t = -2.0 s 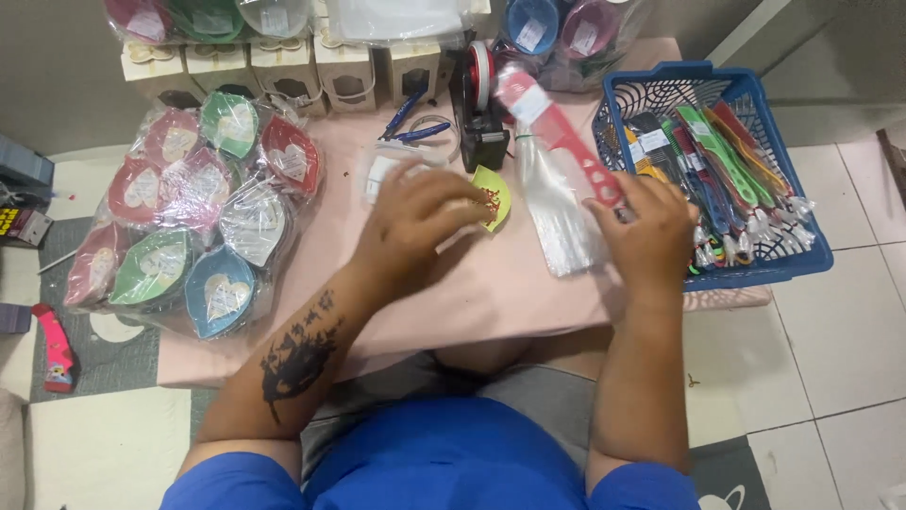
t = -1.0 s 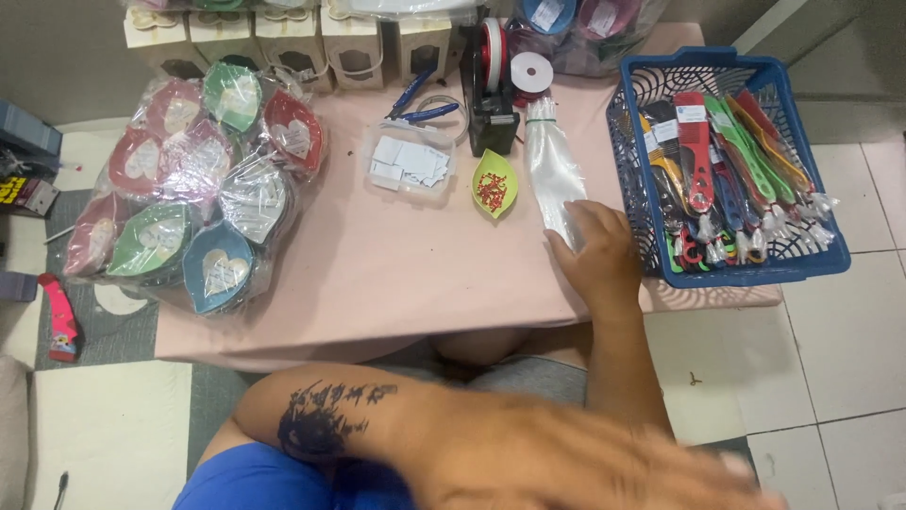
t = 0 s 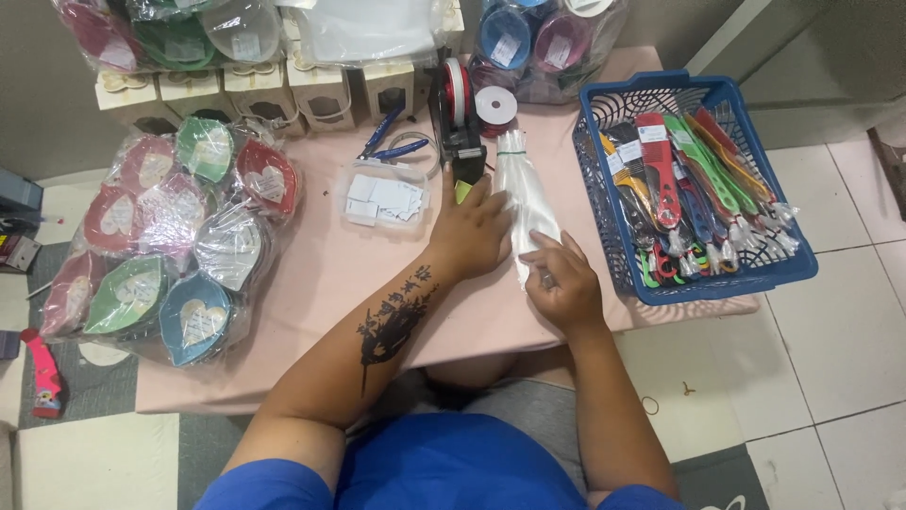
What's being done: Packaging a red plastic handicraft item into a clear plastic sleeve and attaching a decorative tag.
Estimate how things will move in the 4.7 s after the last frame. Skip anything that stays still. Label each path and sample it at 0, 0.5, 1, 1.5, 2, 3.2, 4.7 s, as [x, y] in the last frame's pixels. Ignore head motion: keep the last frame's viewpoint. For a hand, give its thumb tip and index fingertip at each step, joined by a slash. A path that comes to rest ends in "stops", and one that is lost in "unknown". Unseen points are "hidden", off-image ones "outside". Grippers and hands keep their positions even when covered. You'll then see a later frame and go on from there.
clear plastic sleeve: [527, 210] [523, 203] [351, 136] [388, 150] [449, 185] [454, 201] [457, 202]
left hand: [507, 236]/[510, 218] [494, 204]/[502, 198] [346, 151]/[334, 128] [406, 194]/[407, 168] [453, 236]/[468, 195] [443, 237]/[467, 199] [444, 238]/[469, 201]
right hand: [532, 264]/[533, 274] [522, 278]/[524, 273] [487, 244]/[484, 229] [503, 215]/[491, 205] [631, 237]/[623, 225] [664, 218]/[652, 205] [661, 237]/[664, 238]

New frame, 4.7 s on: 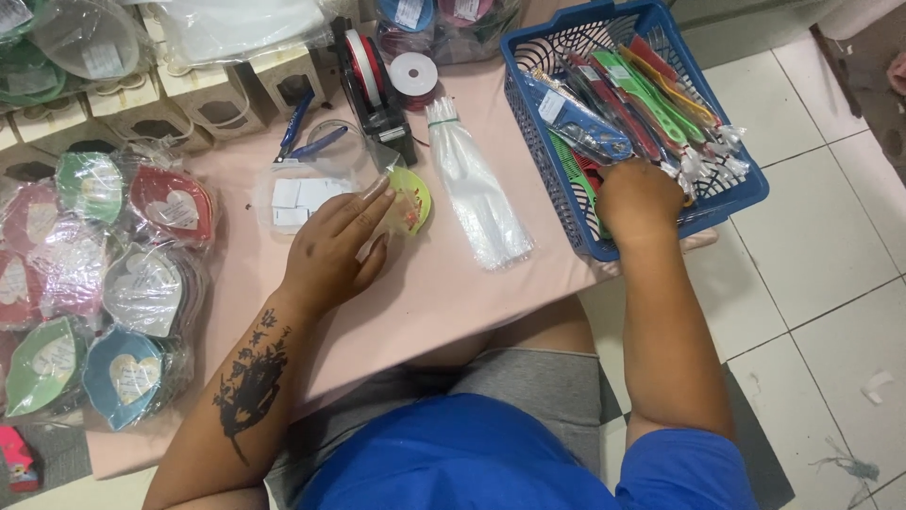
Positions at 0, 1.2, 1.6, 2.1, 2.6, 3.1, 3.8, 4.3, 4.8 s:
clear plastic sleeve: [388, 193] [388, 191] [389, 192] [390, 192] [390, 191] [391, 190] [389, 188] [368, 177] [301, 171]
red comb with holed handle: [589, 173] [582, 162] [578, 161] [577, 160] [563, 153] [567, 152] [569, 147] [575, 129] [495, 80]
left hand: [383, 233]/[398, 191] [383, 234]/[399, 191] [385, 233]/[399, 191] [385, 234]/[398, 191] [384, 234]/[399, 191] [384, 234]/[399, 190] [384, 234]/[399, 192] [377, 222]/[387, 199] [330, 196]/[318, 174]
right hand: [612, 186]/[617, 185] [588, 207]/[616, 178] [590, 209]/[611, 165] [591, 202]/[606, 160] [569, 192]/[585, 158] [574, 200]/[576, 164] [584, 190]/[589, 165] [596, 152]/[602, 145] [494, 144]/[492, 117]

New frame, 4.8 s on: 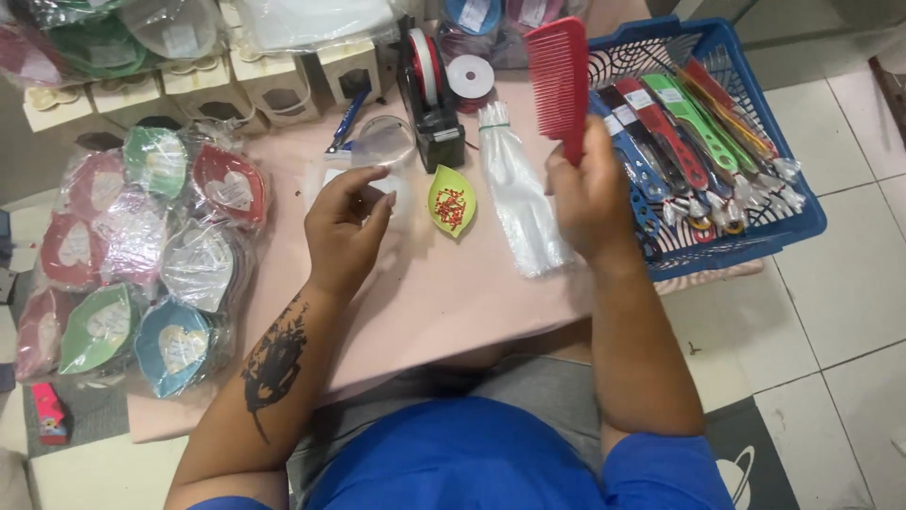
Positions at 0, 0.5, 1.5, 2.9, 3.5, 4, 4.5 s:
clear plastic sleeve: [362, 167] [350, 147] [317, 145] [328, 156] [310, 159] [323, 173] [321, 159]
red comb with holed handle: [563, 99] [425, 121] [417, 151] [443, 161] [384, 165] [353, 183] [370, 165]
left hand: [386, 194]/[379, 172] [355, 177]/[317, 146] [323, 161]/[345, 170] [359, 169]/[371, 181] [332, 165]/[339, 163] [391, 191]/[384, 185] [308, 163]/[321, 148]
right hand: [555, 161]/[556, 135] [403, 169]/[398, 170] [444, 174]/[408, 152] [471, 136]/[451, 148] [421, 157]/[430, 141] [398, 186]/[381, 161] [440, 160]/[419, 143]

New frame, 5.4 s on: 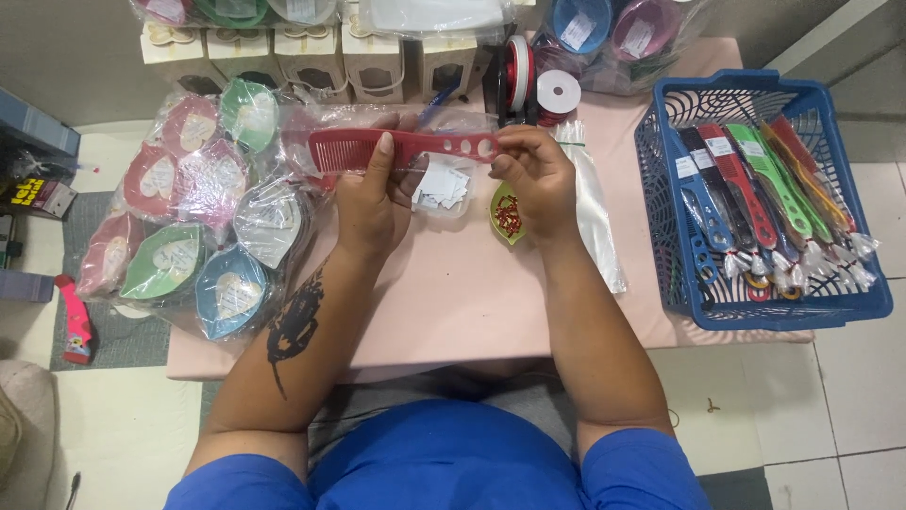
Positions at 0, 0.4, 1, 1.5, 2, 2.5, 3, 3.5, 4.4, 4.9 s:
clear plastic sleeve: [389, 139] [405, 140] [422, 132] [428, 132] [426, 132] [392, 106] [386, 111] [405, 110] [423, 126] [416, 125]
red comb with holed handle: [405, 147] [430, 150] [439, 142] [440, 141] [436, 143] [379, 117] [384, 121] [396, 122] [407, 135] [406, 135]
small white paper tag: hidden hidden hidden hidden hidden hidden [429, 176] [490, 147] [563, 117] [539, 131]
left hand: [384, 141]/[391, 118] [379, 139]/[393, 118] [370, 133]/[382, 113] [368, 134]/[380, 113] [371, 133]/[383, 113] [315, 123]/[326, 101] [317, 117]/[331, 97] [326, 120]/[341, 109] [335, 121]/[355, 117] [337, 121]/[352, 112]
right hand: [498, 154]/[503, 140] [515, 145]/[513, 135] [512, 146]/[523, 126] [518, 140]/[525, 125] [518, 142]/[522, 132] [466, 167]/[466, 157] [432, 186]/[428, 180] [500, 142]/[506, 134] [581, 122]/[590, 121] [561, 124]/[565, 119]

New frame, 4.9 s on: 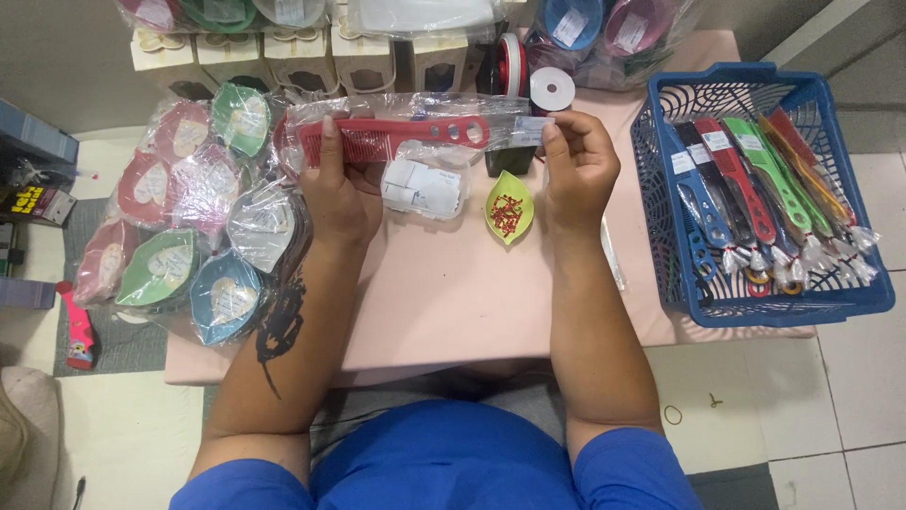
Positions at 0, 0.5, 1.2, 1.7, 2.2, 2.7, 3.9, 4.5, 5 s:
clear plastic sleeve: [405, 127] [413, 135] [420, 138] [432, 120] [448, 126] [449, 126] [470, 151] [475, 148] [470, 143]
red comb with holed handle: [395, 137] [403, 142] [407, 145] [413, 134] [434, 139] [434, 138] [453, 155] [461, 149] [459, 147]
small white paper tag: [528, 132] [513, 139] [494, 148] [476, 122] [497, 130] [494, 132] [487, 158] [483, 165] [477, 151]
left hand: [325, 125]/[341, 116] [335, 125]/[352, 119] [348, 131]/[366, 123] [351, 129]/[370, 120] [376, 137]/[387, 119] [374, 139]/[385, 117] [395, 149]/[398, 143] [408, 153]/[412, 140] [403, 149]/[406, 134]
right hand: [551, 124]/[554, 118] [533, 129]/[536, 125] [519, 142]/[517, 130] [528, 138]/[569, 89] [529, 137]/[527, 132] [518, 143]/[522, 135] [531, 148]/[531, 132] [511, 144]/[513, 127] [490, 147]/[500, 134]

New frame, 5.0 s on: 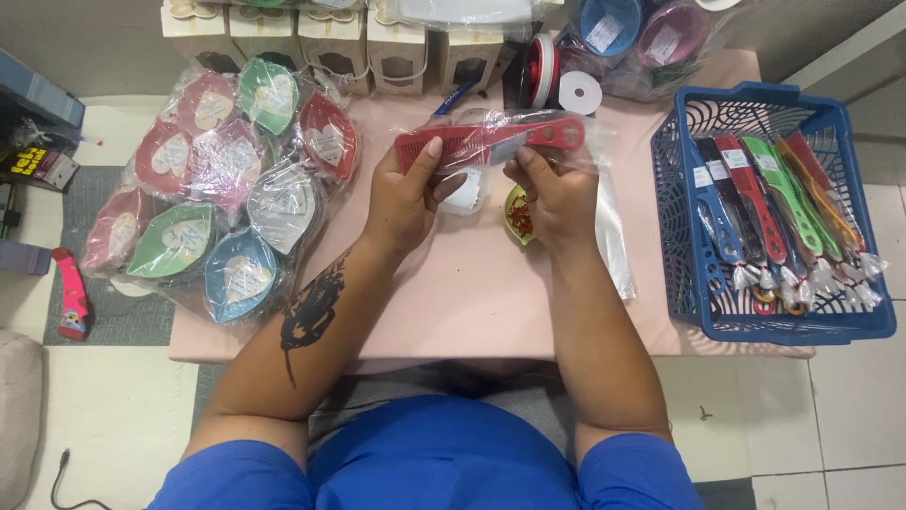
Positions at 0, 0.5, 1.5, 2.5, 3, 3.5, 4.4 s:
clear plastic sleeve: [501, 139] [529, 127] [536, 126] [534, 126] [530, 135] [530, 138] [527, 145]
red comb with holed handle: [490, 142] [509, 137] [522, 137] [518, 136] [513, 142] [513, 144] [515, 151]
small white paper tag: [507, 147] [518, 137] [511, 139] [490, 152] [488, 157] [487, 159] [490, 168]
left hand: [435, 139]/[437, 124] [438, 144]/[442, 130] [454, 153]/[458, 140] [451, 148]/[454, 135] [468, 159]/[462, 143] [469, 165]/[461, 147] [476, 180]/[466, 156]
right hand: [521, 145]/[532, 133] [546, 134]/[554, 128] [539, 144]/[557, 121] [515, 158]/[529, 132] [509, 160]/[522, 135] [510, 161]/[519, 141] [508, 159]/[514, 149]

